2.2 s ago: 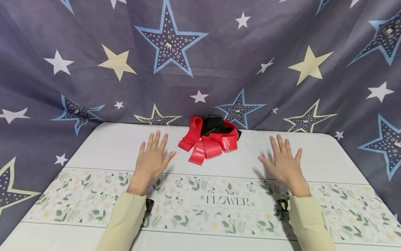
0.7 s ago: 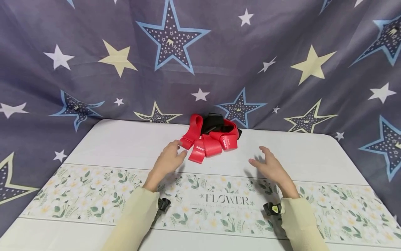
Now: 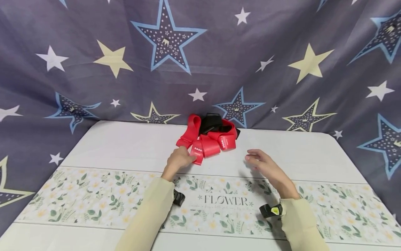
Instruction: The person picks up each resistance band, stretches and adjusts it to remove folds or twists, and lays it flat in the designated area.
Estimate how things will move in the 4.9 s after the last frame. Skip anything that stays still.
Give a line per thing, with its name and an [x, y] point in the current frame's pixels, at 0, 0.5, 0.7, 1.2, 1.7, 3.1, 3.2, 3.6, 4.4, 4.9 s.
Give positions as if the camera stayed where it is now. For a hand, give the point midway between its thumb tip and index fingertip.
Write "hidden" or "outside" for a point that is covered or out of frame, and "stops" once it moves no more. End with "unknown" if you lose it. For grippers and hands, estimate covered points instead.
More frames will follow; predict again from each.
red resistance band: [205, 148] [205, 149] [205, 149] [209, 151] [212, 153] [239, 165] [241, 164] [237, 161] [236, 155] [237, 152]
left hand: [187, 159] [189, 157] [188, 155] [199, 159] [207, 163] [237, 157] [237, 159] [233, 159] [225, 149] [223, 157]
right hand: [242, 154] [239, 156] [238, 157] [226, 163] [218, 165] [238, 155] [240, 154] [237, 151] [237, 145] [238, 140]

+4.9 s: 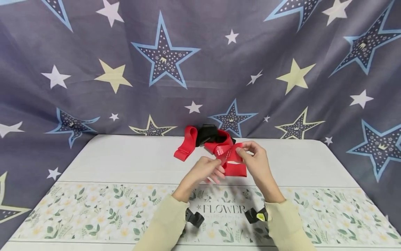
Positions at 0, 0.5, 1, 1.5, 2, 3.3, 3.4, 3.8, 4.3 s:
red resistance band: [232, 159] [232, 159] [231, 160] [228, 165] [224, 174] [209, 192] [207, 193] [202, 195] [190, 196]
left hand: [219, 165] [220, 154] [219, 148] [217, 148] [212, 149] [192, 151] [190, 151] [184, 151] [171, 150]
right hand: [234, 148] [233, 152] [232, 169] [224, 187] [216, 202] [200, 228] [198, 230] [194, 236] [180, 239]

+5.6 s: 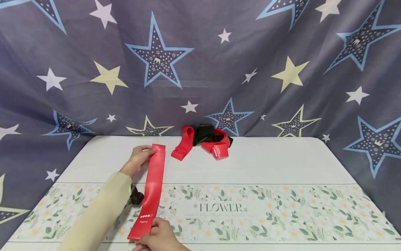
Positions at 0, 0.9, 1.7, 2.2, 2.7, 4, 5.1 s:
red resistance band: [185, 143] [185, 143] [185, 143] [188, 143] [189, 143] [184, 148] [195, 162]
left hand: [151, 149] [153, 151] [160, 146] [173, 149] [172, 152] [179, 148] [185, 155]
right hand: [137, 232] [147, 249] [167, 235] [167, 232] [165, 236] [172, 218] [190, 172]

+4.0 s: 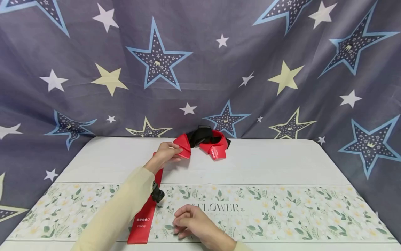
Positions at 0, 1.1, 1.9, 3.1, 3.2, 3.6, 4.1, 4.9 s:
red resistance band: [182, 146] [192, 159] [194, 173] [199, 184] [199, 185] [198, 189] [195, 193] [183, 196]
left hand: [177, 149] [183, 156] [189, 181] [188, 204] [188, 206] [187, 214] [181, 222] [166, 236]
right hand: [170, 217] [188, 172] [196, 168] [198, 166] [198, 166] [200, 162] [200, 158] [185, 156]

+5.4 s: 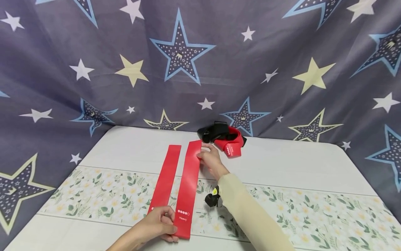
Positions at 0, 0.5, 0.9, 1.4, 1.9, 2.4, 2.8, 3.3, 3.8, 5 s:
red resistance band: [189, 187] [187, 186] [183, 187] stops
red resistance band: [231, 145] [231, 145] [231, 145] [231, 145] [231, 145] [230, 141] [230, 144] [230, 145] [229, 149] [233, 163]
left hand: [174, 224] [169, 223] [163, 224] [165, 230] [162, 231] [162, 223] [166, 217] [173, 211] [187, 197] [220, 177]
right hand: [195, 149] [193, 151] [191, 153] [193, 149] [200, 149] [219, 148] [236, 147] [230, 152] [226, 158] [223, 178]

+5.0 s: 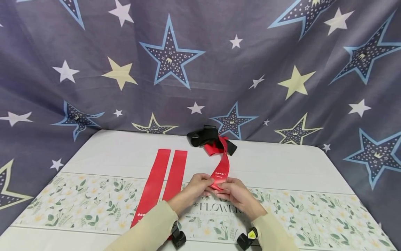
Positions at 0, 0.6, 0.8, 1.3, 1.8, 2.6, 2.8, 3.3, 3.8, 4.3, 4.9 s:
red resistance band: [222, 166] [223, 169] [222, 170] [223, 174] [224, 183] [208, 188] [204, 188] [194, 190] stops
left hand: [210, 180] [212, 186] [212, 188] [212, 198] [210, 211] [197, 225] [193, 225] [186, 227] [185, 225] [183, 226] [179, 229]
right hand: [213, 181] [220, 168] [220, 164] [224, 161] [229, 160] [212, 156] [207, 156] [197, 157] [199, 158] [210, 156] [229, 151]

